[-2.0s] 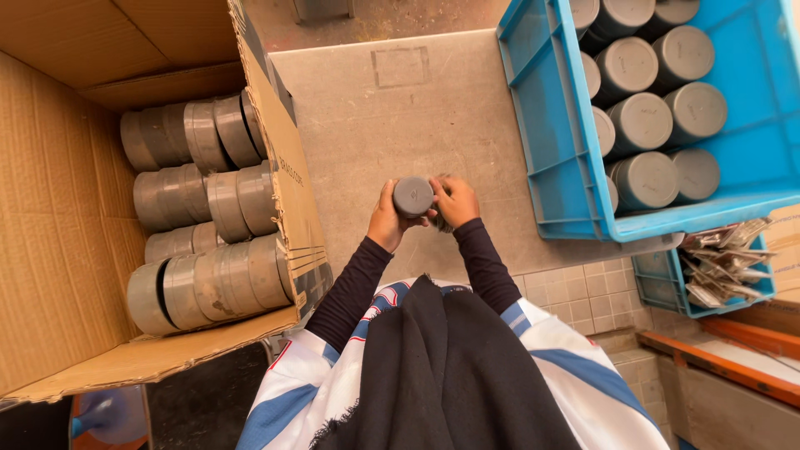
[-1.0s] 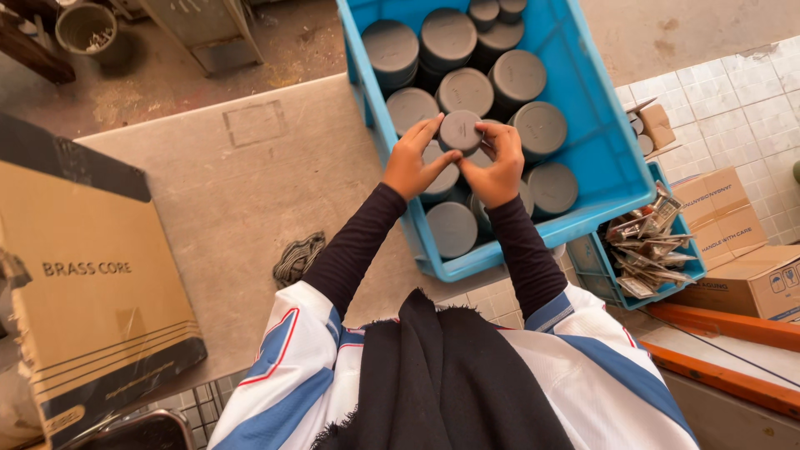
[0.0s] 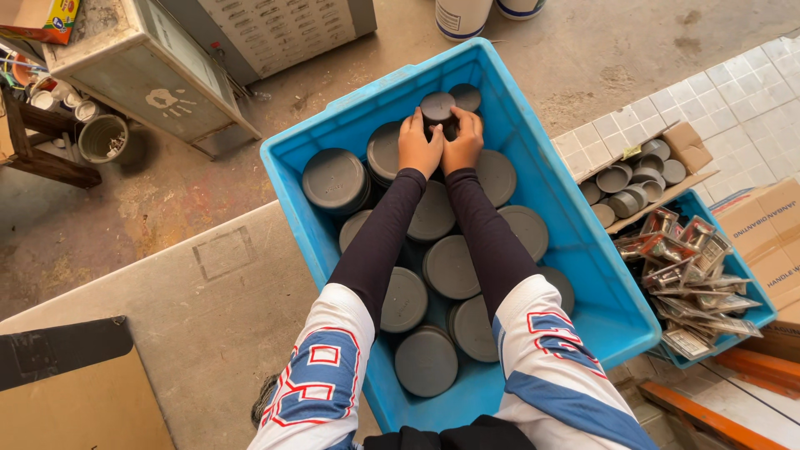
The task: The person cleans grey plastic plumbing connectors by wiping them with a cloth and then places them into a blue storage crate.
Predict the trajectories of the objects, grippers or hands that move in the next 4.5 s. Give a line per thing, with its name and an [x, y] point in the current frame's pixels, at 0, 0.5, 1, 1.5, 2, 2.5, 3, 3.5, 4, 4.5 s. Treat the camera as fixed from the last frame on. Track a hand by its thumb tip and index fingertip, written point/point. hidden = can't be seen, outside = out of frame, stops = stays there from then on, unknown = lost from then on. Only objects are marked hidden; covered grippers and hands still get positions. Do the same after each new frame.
small grey plastic pipe cap: [438, 109] [288, 143] [423, 85] [423, 85] [423, 85] [423, 85] [423, 85] [423, 85] [423, 85] hidden
large grey plastic pipe cap: [86, 430] [86, 430] [86, 430] [86, 430] [205, 327] [190, 348] [101, 329] [108, 259] [287, 241] [326, 304]
left hand: [448, 114]/[422, 91] [304, 157]/[268, 150] [318, 136]/[297, 123] [6, 366]/[36, 337] [109, 382]/[103, 408] [67, 402]/[91, 390] outside [40, 394]/outside [282, 325]/[211, 270] [314, 357]/[265, 317]
right hand: [433, 112]/[453, 87] [295, 167]/[301, 116] [316, 137]/[316, 115] [17, 356]/outside [65, 386]/[62, 375] [106, 407]/[46, 399] [22, 443]/outside [25, 404]/outside [256, 344]/[203, 262] [307, 367]/[286, 295]

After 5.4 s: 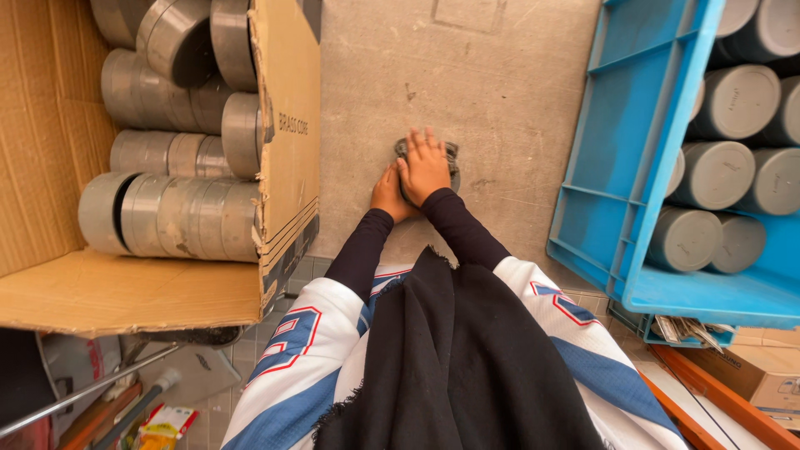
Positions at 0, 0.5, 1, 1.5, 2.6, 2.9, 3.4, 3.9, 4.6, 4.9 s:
grey wiping cloth: [428, 156] [453, 193] [427, 176] [426, 184] [455, 186] [457, 174] [457, 209] [446, 175] [474, 160] [463, 170]
large grey plastic pipe cap: [428, 175] [430, 178] [430, 180] [430, 182] [441, 180] [442, 178] [444, 178] [438, 175] [459, 150] [439, 167]
left hand: [439, 216]/[410, 155] [427, 209]/[414, 151] [428, 205]/[403, 151] [416, 208]/[397, 148] [433, 212]/[441, 149] [438, 205]/[434, 144] [437, 214]/[431, 150] [432, 203]/[435, 150] [467, 197]/[438, 136] [425, 144]/[427, 143]
right hand: [389, 156]/[400, 126] [417, 217]/[404, 202] [400, 167]/[392, 142] [392, 193]/[402, 143] [461, 167]/[466, 141] [412, 171]/[414, 137] [422, 209]/[404, 195] [451, 145]/[447, 123] [471, 155]/[485, 152] [472, 153]/[465, 167]

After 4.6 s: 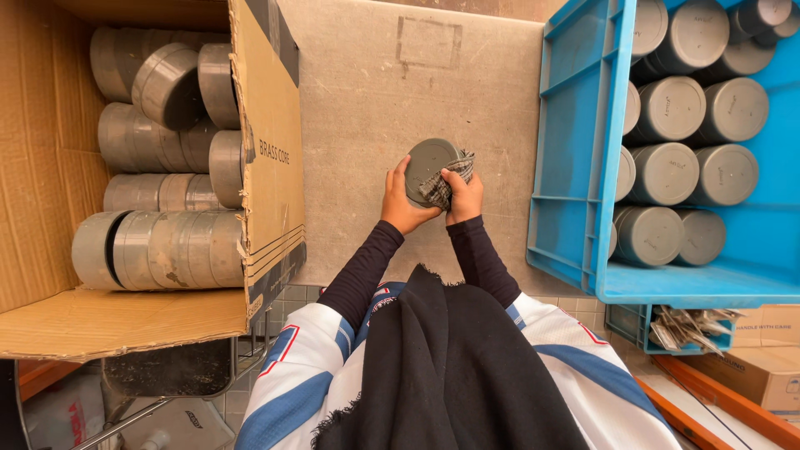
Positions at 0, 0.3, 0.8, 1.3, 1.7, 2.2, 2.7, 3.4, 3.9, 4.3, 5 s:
grey wiping cloth: [448, 180] [437, 190] [438, 194] [430, 207] [452, 205] [440, 209] [425, 208] [414, 194] [425, 226] [423, 241] [417, 225]
large grey plastic pipe cap: [431, 171] [414, 188] [413, 201] [417, 225] [415, 202] [409, 213] [416, 212] [410, 211] [418, 219] [415, 207] [428, 196]
left hand: [443, 212]/[411, 159] [398, 166]/[401, 167] [430, 216]/[399, 153] [435, 245]/[424, 198] [410, 198]/[400, 187] [391, 202]/[387, 167] [435, 247]/[421, 181] [382, 192]/[426, 183] [401, 201]/[432, 201] [407, 199]/[418, 185] [437, 222]/[406, 168]
right hand: [442, 174]/[455, 170] [441, 171]/[437, 184] [427, 185]/[424, 194] [413, 198]/[415, 207] [455, 183]/[436, 188] [429, 188]/[425, 207] [419, 185]/[424, 216] [419, 210]/[415, 193] [422, 214]/[411, 212] [414, 232]/[432, 243] [421, 233]/[429, 199]

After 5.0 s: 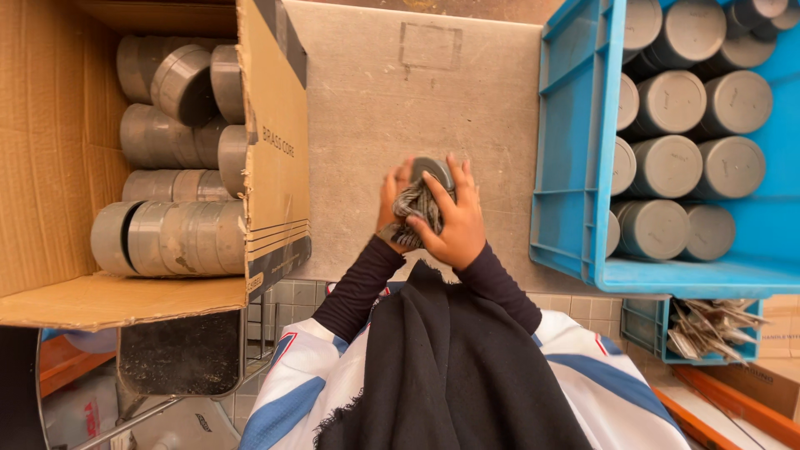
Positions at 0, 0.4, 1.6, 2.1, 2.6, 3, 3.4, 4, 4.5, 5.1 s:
grey wiping cloth: [415, 210] [474, 193] [481, 190] [459, 212] [456, 191] [419, 227] [454, 226] [463, 217] stops
large grey plastic pipe cap: [428, 185] [449, 218] [459, 209] [429, 175] [420, 209] [419, 172] [425, 190] [635, 167] [698, 95] [637, 85]
left hand: [437, 212]/[406, 158] [458, 266]/[451, 183] [417, 189]/[445, 187] [400, 166]/[424, 167] [405, 185]/[423, 201] [384, 151]/[394, 163] [394, 170]/[411, 169] [605, 179]/[609, 125] [667, 143]/[692, 53] [593, 97]/[609, 65]
right hand: [420, 217]/[427, 185] [463, 180]/[461, 185] [477, 176]/[463, 175] [414, 218]/[405, 196] [420, 167]/[415, 173] [446, 198]/[430, 206] [459, 193]/[464, 188] [574, 219]/[675, 182] [650, 135]/[744, 81] [611, 122]/[681, 70]

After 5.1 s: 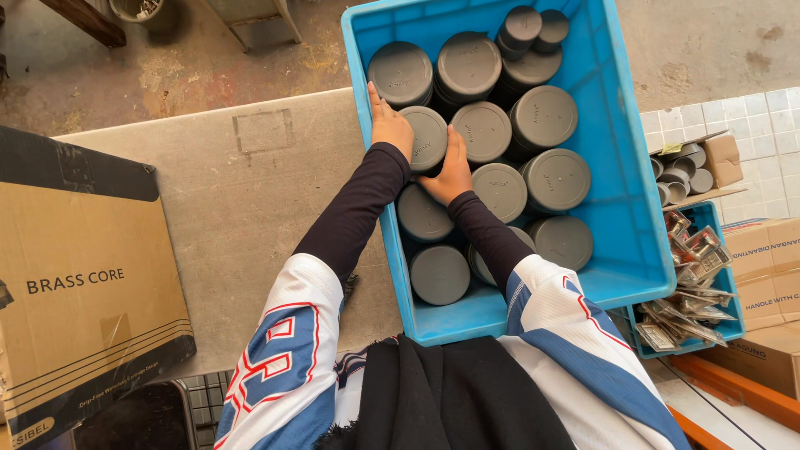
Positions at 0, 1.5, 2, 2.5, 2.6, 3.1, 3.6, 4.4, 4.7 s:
grey wiping cloth: [350, 286] [350, 286] [350, 286] [350, 286] [350, 286] [350, 286] [350, 286] [359, 279] [293, 264]
large grey plastic pipe cap: hidden hidden outside outside outside outside [255, 231] [281, 284] [270, 286]
left hand: [389, 156]/[399, 122] outside outside outside outside outside [259, 276]/[223, 199] [292, 321]/[262, 264] [286, 318]/[246, 260]
right hand: [407, 177]/[450, 116] outside [36, 261]/outside outside outside outside [251, 281]/[269, 196] [343, 288]/[336, 274] [257, 267]/[268, 247]

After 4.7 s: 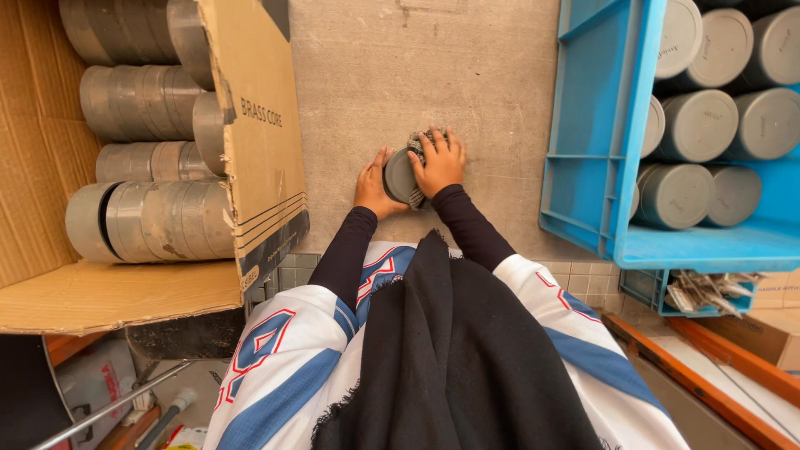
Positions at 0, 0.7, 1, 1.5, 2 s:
grey wiping cloth: [422, 156] [423, 206] [401, 185] [406, 202] [403, 172]
left hand: [422, 212]/[390, 139] [417, 203]/[396, 143] [413, 203]/[391, 143] [405, 200]/[382, 138] [416, 204]/[379, 140]
right hand: [402, 150]/[416, 130] [415, 220]/[399, 212] [395, 198]/[371, 176] [395, 209]/[373, 188] [388, 181]/[375, 150]

